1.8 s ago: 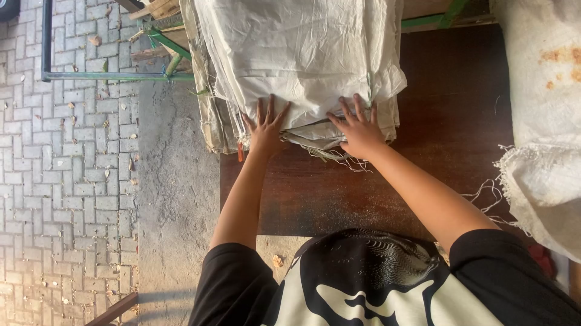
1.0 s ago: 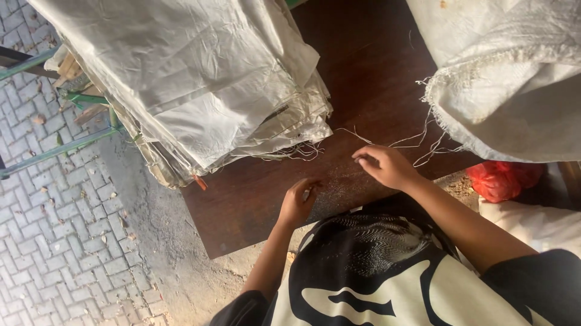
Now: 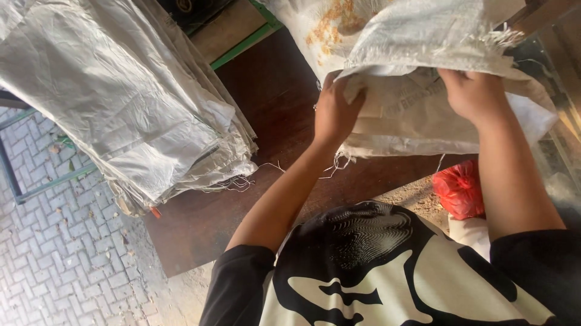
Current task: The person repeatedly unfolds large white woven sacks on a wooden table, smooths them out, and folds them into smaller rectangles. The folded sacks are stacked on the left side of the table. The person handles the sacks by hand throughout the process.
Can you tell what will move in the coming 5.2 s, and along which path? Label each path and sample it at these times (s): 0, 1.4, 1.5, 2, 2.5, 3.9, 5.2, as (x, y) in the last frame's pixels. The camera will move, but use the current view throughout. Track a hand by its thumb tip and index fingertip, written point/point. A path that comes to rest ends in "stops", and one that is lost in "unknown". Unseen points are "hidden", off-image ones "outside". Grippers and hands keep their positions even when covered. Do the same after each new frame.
large stained sack with frayed mouth: (418, 54) (405, 69) (403, 68) (372, 70) (287, 122) stops
white woven sack with gear logo: hidden (381, 107) (382, 109) (419, 127) (426, 152) (271, 134) (227, 125)
left hand: (370, 96)/(368, 73) (347, 104)/(344, 83) (347, 103)/(344, 84) (355, 124)/(346, 95) (323, 156)/(330, 132) (274, 193)/(241, 149) (259, 178)/(253, 147)
right hand: (437, 61)/(438, 59) (397, 91)/(392, 89) (404, 95)/(398, 92) (448, 143)/(444, 123) (437, 177)/(436, 160) (281, 165)/(286, 144) (244, 176)/(240, 136)

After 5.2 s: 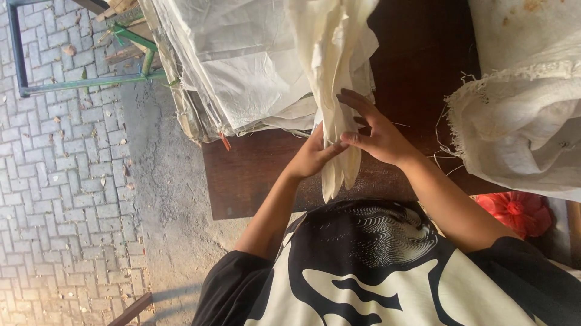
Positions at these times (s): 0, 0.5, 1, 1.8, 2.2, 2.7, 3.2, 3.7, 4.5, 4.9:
white woven sack with gear logo: (334, 77) (347, 83) (356, 77) (343, 79) (347, 79) (329, 92) (332, 115) (333, 115) (332, 109) (329, 116)
left hand: (347, 146)/(343, 111) (286, 125)/(289, 119) (255, 93)/(250, 76) (362, 136)/(344, 82) (358, 136)/(363, 99) (170, 131)/(172, 124) (220, 169)/(202, 163) (224, 169)/(198, 154) (340, 169)/(337, 133) (345, 156)/(342, 134)
right hand: (344, 140)/(342, 94) (412, 97)/(413, 86) (442, 92)/(453, 68) (383, 146)/(366, 106) (383, 126)/(367, 140) (475, 118)/(457, 115) (450, 168)/(455, 171) (467, 171)/(496, 166) (394, 163)/(398, 135) (504, 130)/(497, 131)

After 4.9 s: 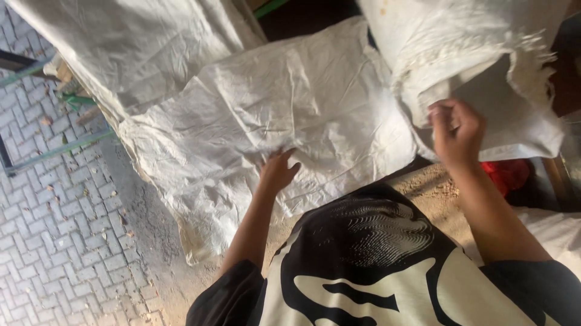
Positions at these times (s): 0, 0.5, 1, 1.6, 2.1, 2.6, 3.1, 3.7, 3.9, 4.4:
large stained sack with frayed mouth: (468, 54) (468, 34) (491, 18) (497, 30) (470, 18) (440, 66) stops
white woven sack with gear logo: (268, 136) (225, 145) stops
white woven sack with blue print: hidden hidden (441, 30) (420, 49) (468, 86) (425, 95) (289, 119) (292, 146) (282, 147) (296, 153)
left hand: (305, 164)/(299, 143) (437, 76)/(421, 46) (419, 43)/(415, 10) (415, 60)/(411, 28) (415, 77)/(406, 57) (316, 169)/(348, 151) (258, 182)/(264, 166) (302, 184)/(269, 142) (301, 174)/(266, 142) (287, 163)/(272, 144)
right hand: (433, 106)/(429, 108) (463, 50)/(452, 38) (454, 50)/(450, 31) (447, 50)/(444, 50) (473, 129)/(475, 141) (350, 203)/(341, 186) (334, 119)/(332, 116) (311, 155)/(305, 133) (299, 168)/(299, 131) (322, 137)/(311, 140)

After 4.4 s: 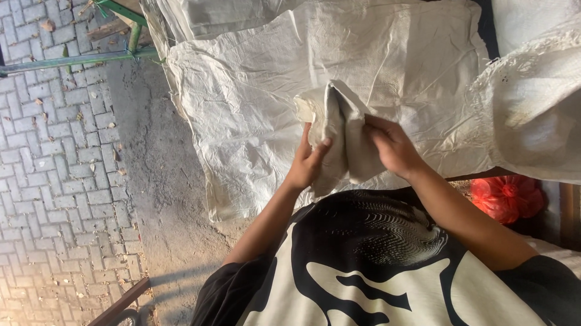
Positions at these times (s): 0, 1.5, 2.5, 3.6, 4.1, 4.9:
white woven sack with blue print: (338, 134) (350, 113) (337, 105) (330, 92) (338, 86) (329, 83)
left hand: (329, 142)/(311, 119) (314, 146)/(314, 127) (320, 140)/(327, 139) (289, 144)/(283, 123) (351, 153)/(344, 126) (186, 110)/(180, 102)
right hand: (371, 124)/(355, 124) (413, 125)/(420, 119) (367, 144)/(363, 130) (417, 120)/(430, 111) (362, 159)/(332, 121) (528, 26)/(507, 36)

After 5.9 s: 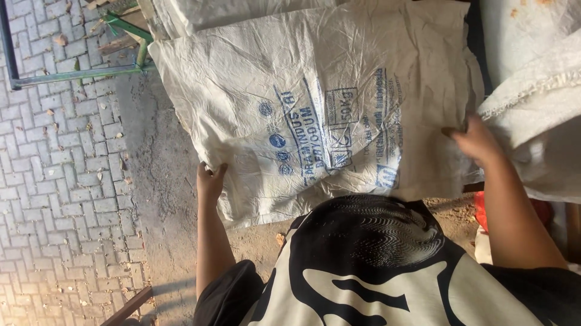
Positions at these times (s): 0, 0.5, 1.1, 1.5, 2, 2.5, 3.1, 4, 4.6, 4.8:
white woven sack with gear logo: (474, 81) (404, 109) (323, 141) (270, 161) (384, 90) (385, 97) (395, 105) (384, 104) (362, 55) (314, 15)
white woven sack with blue print: (322, 109) (333, 109) (336, 113) (331, 106) hidden hidden hidden hidden hidden hidden
left hand: (225, 162)/(201, 162) (222, 165)/(193, 159) (228, 165)/(207, 161) (258, 164)/(250, 134) (420, 141)/(413, 111) (429, 170)/(430, 120) (338, 147)/(320, 123) (319, 130)/(307, 118) (274, 100)/(265, 90) (218, 39)/(193, 28)
right hand: (444, 128)/(464, 116) (473, 112)/(499, 94) (350, 163)/(343, 131) (343, 155)/(336, 127) (399, 106)/(399, 94) (446, 71)/(457, 65) (445, 103)/(466, 85) (431, 113)/(467, 93) (438, 72)/(455, 50) outside

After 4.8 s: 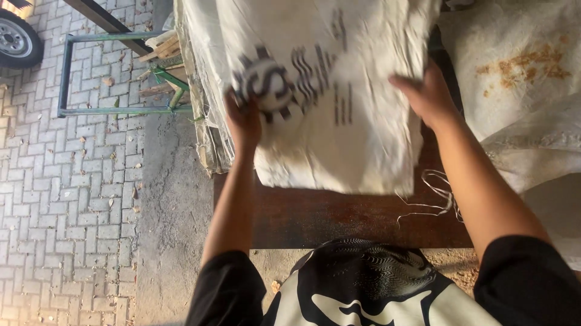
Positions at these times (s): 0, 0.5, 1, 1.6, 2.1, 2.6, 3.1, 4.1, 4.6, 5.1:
stack of folded white sacks: (207, 91) (207, 91) (251, 61) (235, 54) (228, 44) (243, 65) (251, 69) (234, 46) (243, 26) (259, 59)
white woven sack with gear logo: (331, 86) (284, 50) (291, 57) (283, 31) (274, 37) (270, 41) (267, 33) (262, 50) (262, 61) (259, 58)
left hand: (250, 95)/(232, 84) (283, 170)/(278, 132) (269, 163)/(267, 138) (261, 104)/(247, 80) (262, 118)/(236, 100) (262, 137)/(243, 148) (253, 104)/(240, 110) (244, 111)/(261, 119) (248, 116)/(255, 115) (239, 99)/(245, 95)
right hand: (394, 74)/(412, 52) (329, 159)/(323, 115) (331, 151)/(319, 121) (323, 67)/(298, 51) (308, 101)/(301, 57) (348, 127)/(377, 109) (337, 93)/(339, 76) (340, 144)/(355, 119) (334, 149)/(350, 119) (337, 151)/(352, 120)

